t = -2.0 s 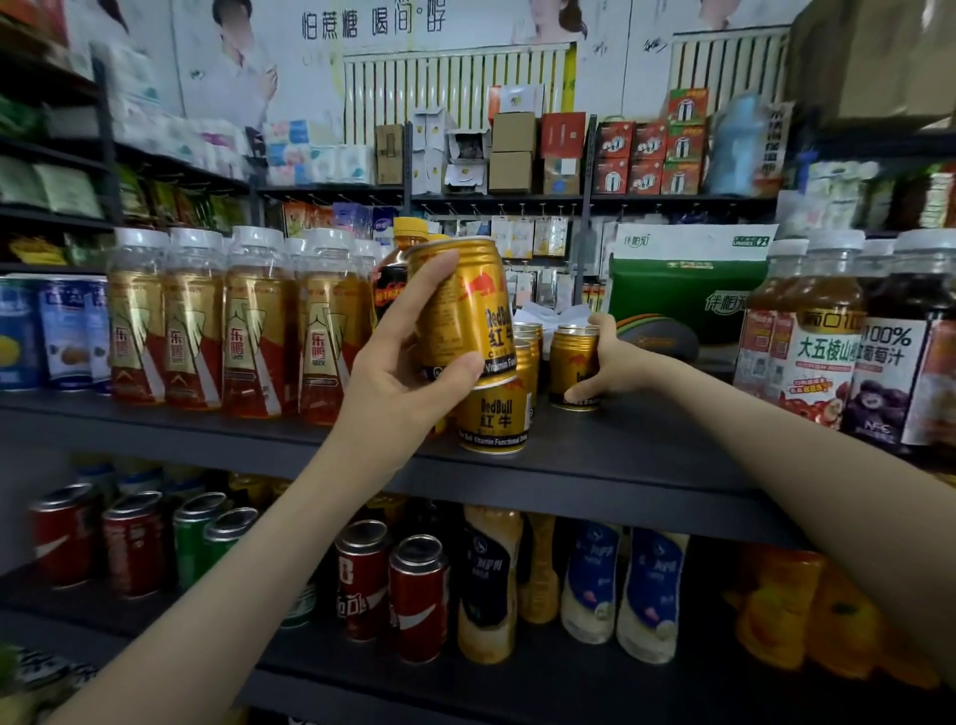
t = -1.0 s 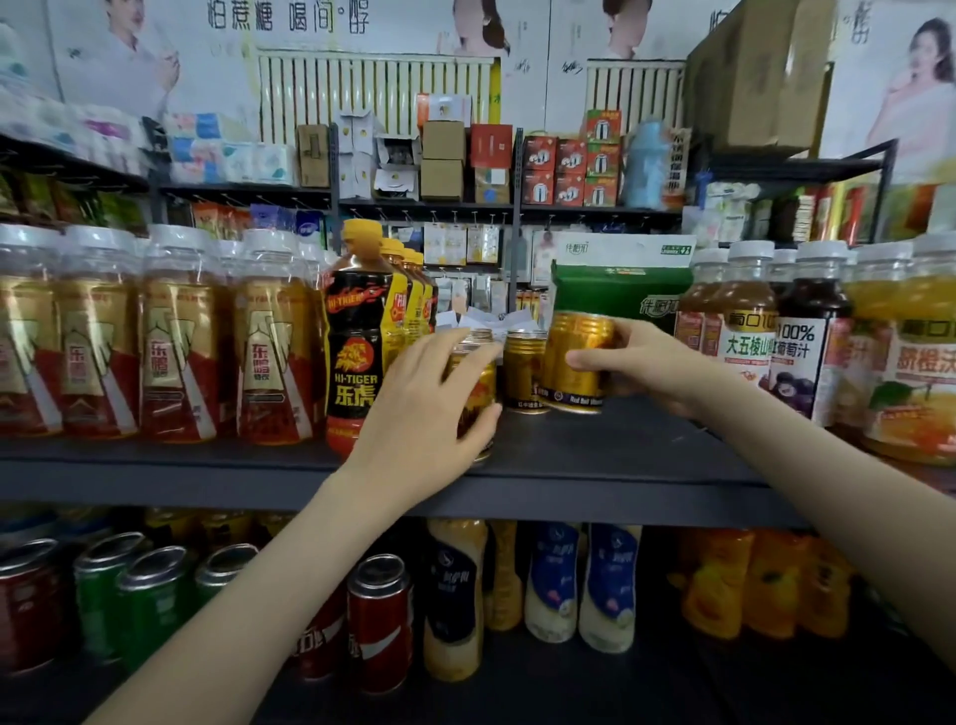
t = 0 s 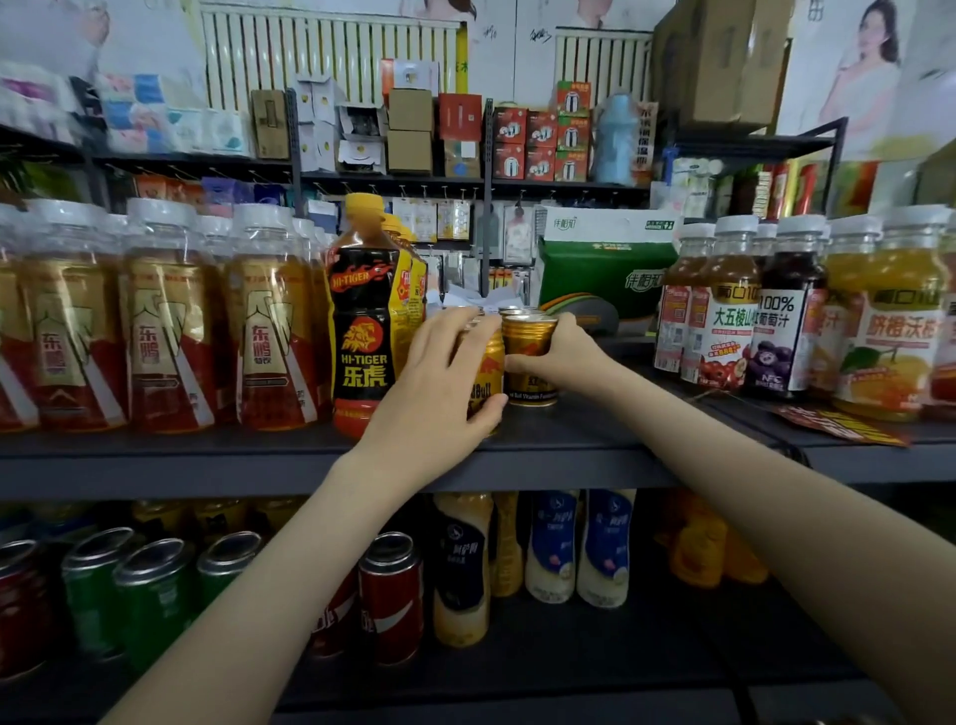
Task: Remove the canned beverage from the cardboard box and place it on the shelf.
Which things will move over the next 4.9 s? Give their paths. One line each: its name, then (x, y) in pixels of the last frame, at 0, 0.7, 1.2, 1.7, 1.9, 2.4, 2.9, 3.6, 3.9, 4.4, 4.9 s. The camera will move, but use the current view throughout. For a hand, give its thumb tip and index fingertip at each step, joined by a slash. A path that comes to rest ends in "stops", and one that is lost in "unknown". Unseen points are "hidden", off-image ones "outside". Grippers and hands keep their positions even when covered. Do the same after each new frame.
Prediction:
gold Red Bull can: (529, 359) (532, 337) stops
gold Red Bull can: hidden hidden hidden outside outside outside outside outside outside outside (428, 565)
gold Red Bull can: hidden hidden hidden outside outside outside outside outside outside outside (204, 578)
left hand: (501, 390)/(493, 315) outside unknown
right hand: (498, 362)/(549, 325) outside/(377, 699) outside outside outside outside outside outside outside outside (367, 660)/(483, 455)

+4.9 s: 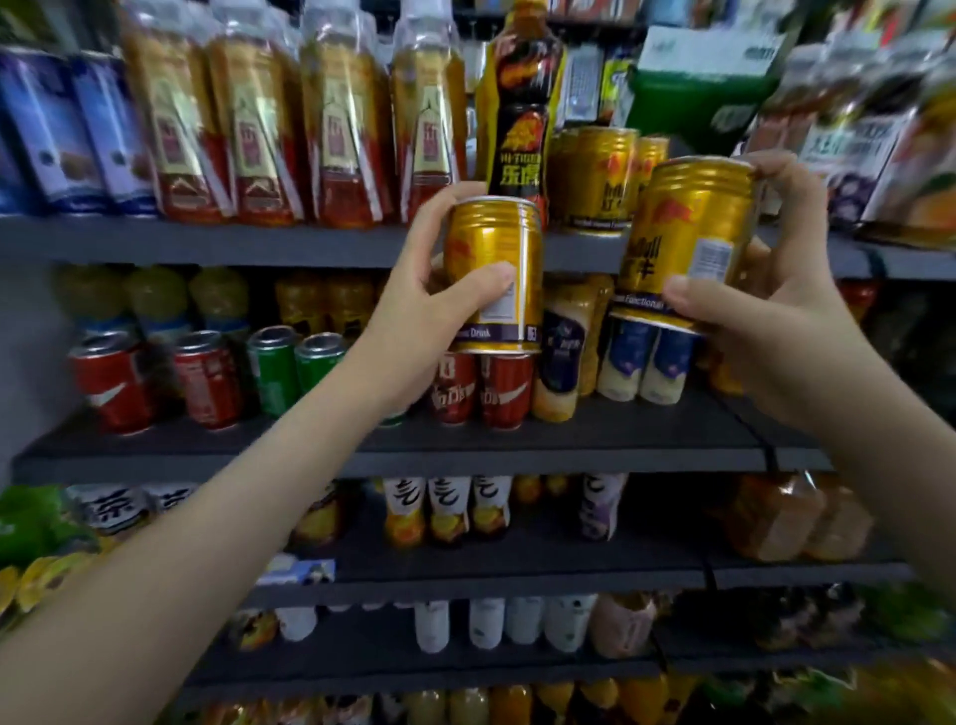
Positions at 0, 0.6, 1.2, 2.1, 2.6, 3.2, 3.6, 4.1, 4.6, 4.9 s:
gold Red Bull can: (686, 244) (703, 180) (666, 191) stops
gold Red Bull can: (494, 275) (586, 169) (663, 138) (785, 134) (664, 171) (653, 175) (660, 165) (664, 171) stops
left hand: (514, 268)/(490, 193) (603, 166)/(586, 87) (680, 137)/(656, 54) (750, 145)/(742, 70) (719, 179)/(726, 111) (722, 179)/(699, 139) (716, 182)/(719, 108) (708, 185)/(707, 117) (705, 185)/(673, 136) (695, 199)/(686, 135)
right hand: (666, 283)/(732, 168) (679, 210)/(736, 131) (661, 225)/(678, 142) (756, 177)/(794, 90) (651, 206)/(663, 141) (648, 215)/(647, 149) (659, 209)/(652, 136) (674, 199)/(655, 138) (697, 194)/(665, 128) (740, 164)/(720, 108)

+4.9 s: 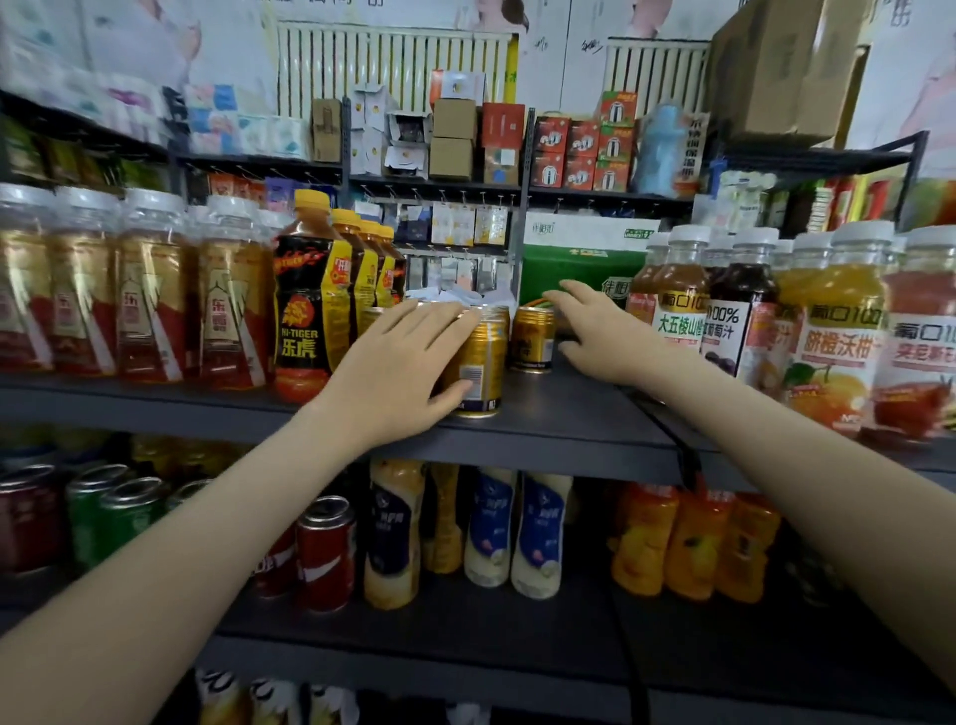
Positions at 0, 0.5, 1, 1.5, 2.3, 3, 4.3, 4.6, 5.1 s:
gold Red Bull can: hidden hidden hidden outside outside outside outside outside (545, 394)
gold Red Bull can: hidden hidden hidden outside outside outside outside (61, 711) (317, 373)
left hand: (469, 379)/(471, 314) outside unknown
right hand: (568, 338)/(548, 284) outside outside outside outside outside outside outside/(151, 717) (508, 432)/(582, 356)

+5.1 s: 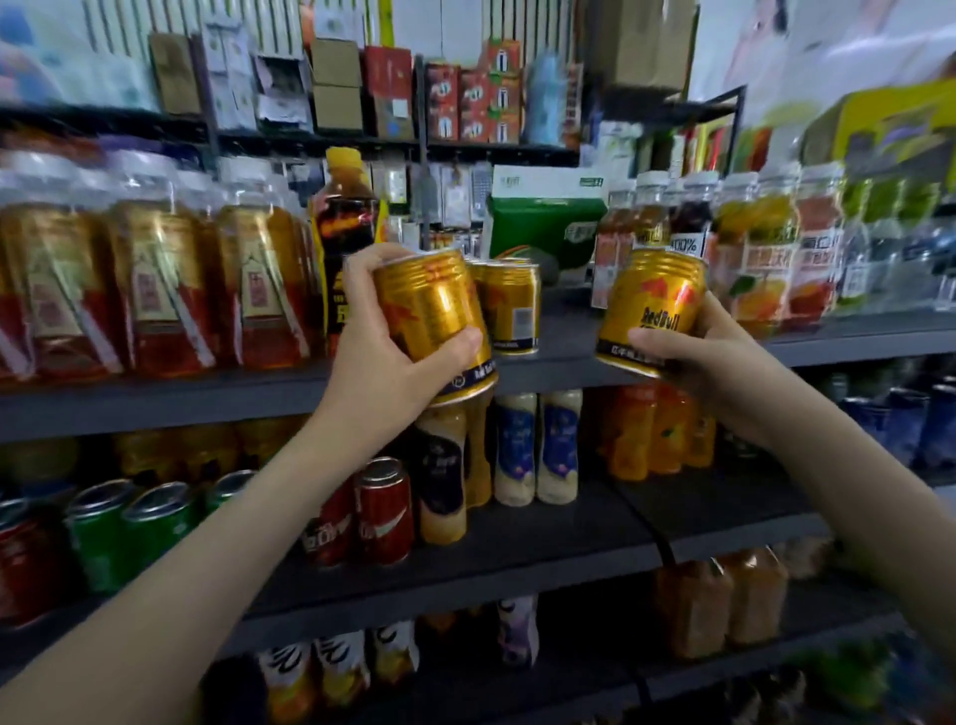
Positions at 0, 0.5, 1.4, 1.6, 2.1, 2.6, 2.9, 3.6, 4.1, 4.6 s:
gold Red Bull can: (651, 311) (567, 291) (538, 290) (535, 289) (594, 268) (594, 268) (594, 268) hidden hidden hidden
gold Red Bull can: (436, 326) (503, 263) (518, 248) (529, 246) (554, 241) (590, 278) (556, 299) (549, 297) (568, 298) hidden
left hand: (486, 334)/(418, 251) (552, 266)/(497, 196) (562, 249)/(519, 176) (573, 250)/(528, 179) (602, 247)/(559, 161) (552, 274)/(522, 243) (545, 305)/(511, 261) (530, 311)/(501, 270) (523, 353)/(515, 299) outside
right hand: (624, 346)/(638, 284) (554, 318)/(551, 272) (534, 305)/(543, 291) (531, 303)/(541, 292) (578, 193)/(548, 198) (575, 277)/(573, 261) (547, 308)/(543, 276) (552, 311)/(557, 247) (602, 363)/(592, 317) outside

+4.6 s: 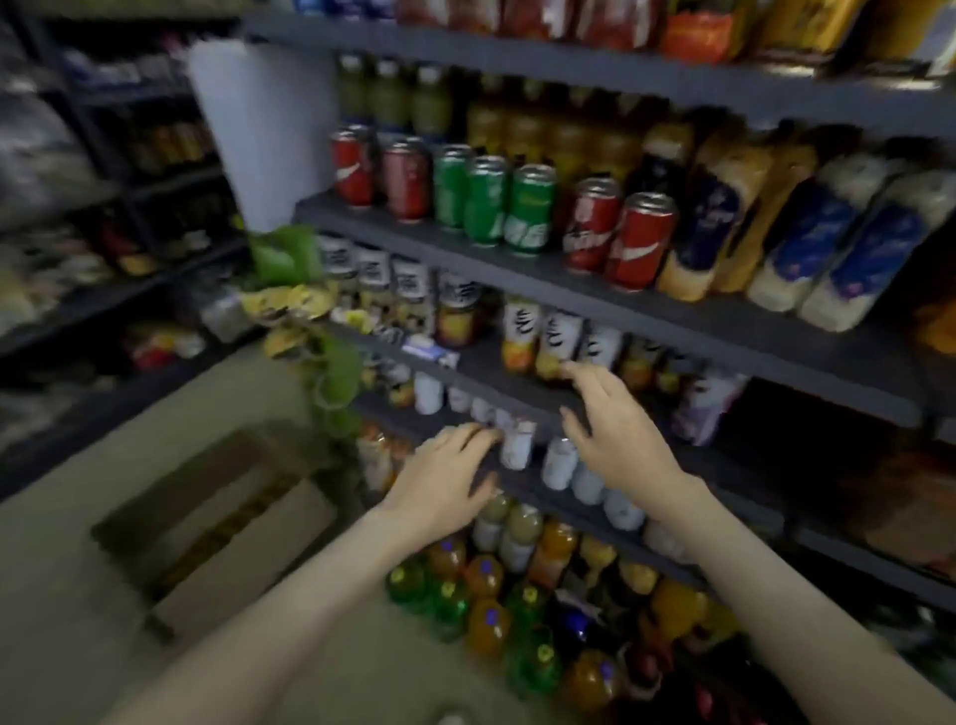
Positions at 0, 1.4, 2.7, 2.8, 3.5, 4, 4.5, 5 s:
gold Red Bull can: hidden (258, 400) (327, 462) (315, 454) (265, 292) (423, 306) outside outside
gold Red Bull can: hidden hidden (256, 514) (254, 506) (229, 275) (375, 273) (810, 91) outside
left hand: (503, 464)/(505, 421) (177, 454)/(176, 435) (272, 512)/(245, 502) (273, 507)/(245, 495) (234, 279)/(239, 262) (378, 289)/(398, 243) (836, 139)/outside outside
right hand: (568, 407)/(564, 364) (273, 407)/(260, 396) (321, 471)/(321, 453) (306, 463)/(310, 444) (246, 295)/(264, 269) (391, 304)/(427, 263) outside outside

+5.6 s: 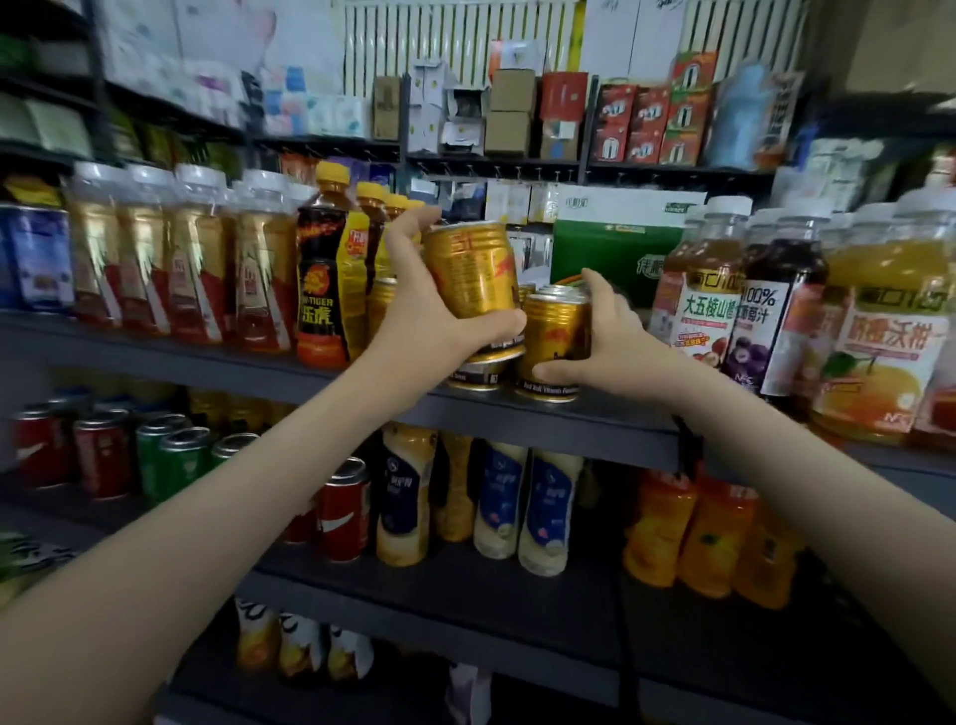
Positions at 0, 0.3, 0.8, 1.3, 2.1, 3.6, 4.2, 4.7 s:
gold Red Bull can: (476, 292) (613, 244) (633, 332) (614, 341) (603, 319) (585, 297) hidden hidden
left hand: (523, 320)/(451, 210) (646, 276)/(595, 160) (566, 340)/(585, 286) (550, 328)/(578, 283) (553, 297)/(572, 285) (550, 298)/(566, 250) outside unknown
right hand: (526, 370)/(578, 265) (578, 330)/(623, 176) (600, 373)/(649, 300) (604, 328)/(597, 297) (595, 325)/(587, 285) (633, 313)/(613, 232) outside outside

